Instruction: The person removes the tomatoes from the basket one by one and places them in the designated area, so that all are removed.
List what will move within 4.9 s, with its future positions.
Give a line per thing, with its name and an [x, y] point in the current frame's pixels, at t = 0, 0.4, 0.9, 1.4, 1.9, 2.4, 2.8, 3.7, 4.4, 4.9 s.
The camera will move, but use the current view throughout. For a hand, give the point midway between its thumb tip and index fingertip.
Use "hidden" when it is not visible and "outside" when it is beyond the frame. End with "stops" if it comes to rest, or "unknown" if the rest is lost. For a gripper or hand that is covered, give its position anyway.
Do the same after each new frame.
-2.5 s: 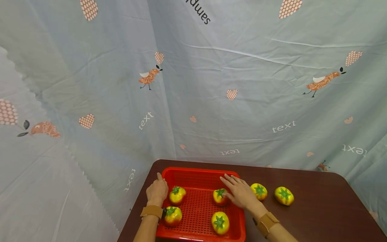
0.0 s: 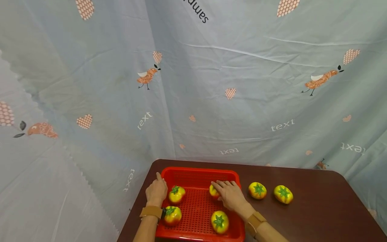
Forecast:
yellow-red tomato with green stem: [216, 191] [218, 187] [224, 179] [228, 175] [231, 172] [239, 169] [244, 169] [262, 167] [273, 167] [287, 170]
right hand: [206, 189] [208, 186] [214, 178] [218, 175] [222, 171] [229, 168] [234, 168] [253, 166] [264, 166] [276, 169]

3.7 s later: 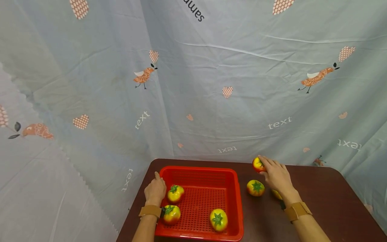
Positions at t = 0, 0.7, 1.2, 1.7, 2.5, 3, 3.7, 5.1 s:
yellow-red tomato with green stem: [260, 165] [271, 164] [285, 168] [292, 169] [309, 180] [310, 187] [307, 188] [306, 192]
right hand: [250, 164] [262, 163] [274, 167] [282, 168] [299, 178] [299, 184] [297, 186] [295, 190]

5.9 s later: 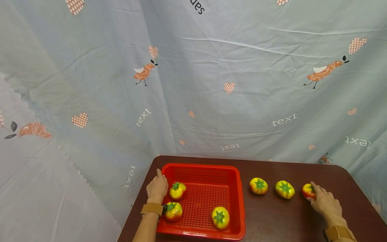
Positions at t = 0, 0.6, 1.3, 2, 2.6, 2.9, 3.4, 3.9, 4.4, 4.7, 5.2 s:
right hand: [299, 189] [298, 186] [293, 176] [282, 167] [271, 162] [267, 161] [261, 162] [253, 164] [245, 167] [238, 173] [229, 191]

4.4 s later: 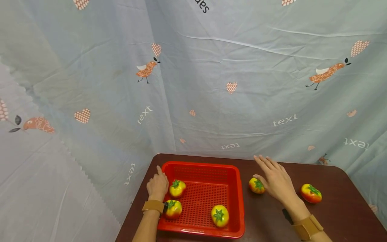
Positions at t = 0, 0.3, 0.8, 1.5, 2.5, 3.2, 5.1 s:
yellow tomato with green stem: [220, 216] [220, 216] [220, 216] [220, 216] [220, 216] [218, 214] [230, 187]
right hand: [245, 166] [238, 172] [229, 190] [221, 202] [216, 214] [210, 213] [220, 186]

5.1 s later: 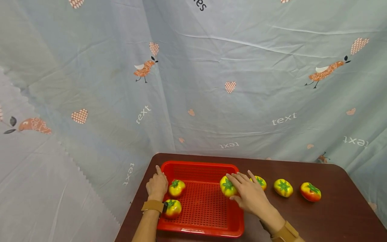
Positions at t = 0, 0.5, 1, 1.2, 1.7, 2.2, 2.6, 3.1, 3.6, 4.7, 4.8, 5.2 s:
yellow tomato with green stem: [229, 186] [240, 179] [250, 181] [252, 183] [256, 195] [256, 206] [256, 210] [255, 213] [254, 215] stops
right hand: [220, 186] [231, 179] [240, 181] [243, 184] [246, 196] [246, 206] [246, 209] [245, 212] [244, 214] [243, 217] stops

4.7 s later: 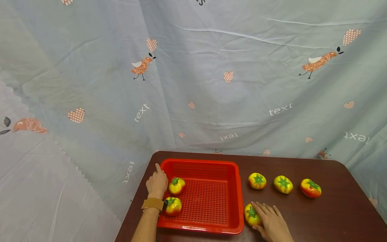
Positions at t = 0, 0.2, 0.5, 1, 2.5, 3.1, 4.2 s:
right hand: [243, 214] [243, 214] [242, 214] [242, 214] [230, 180] [220, 176] [196, 183]

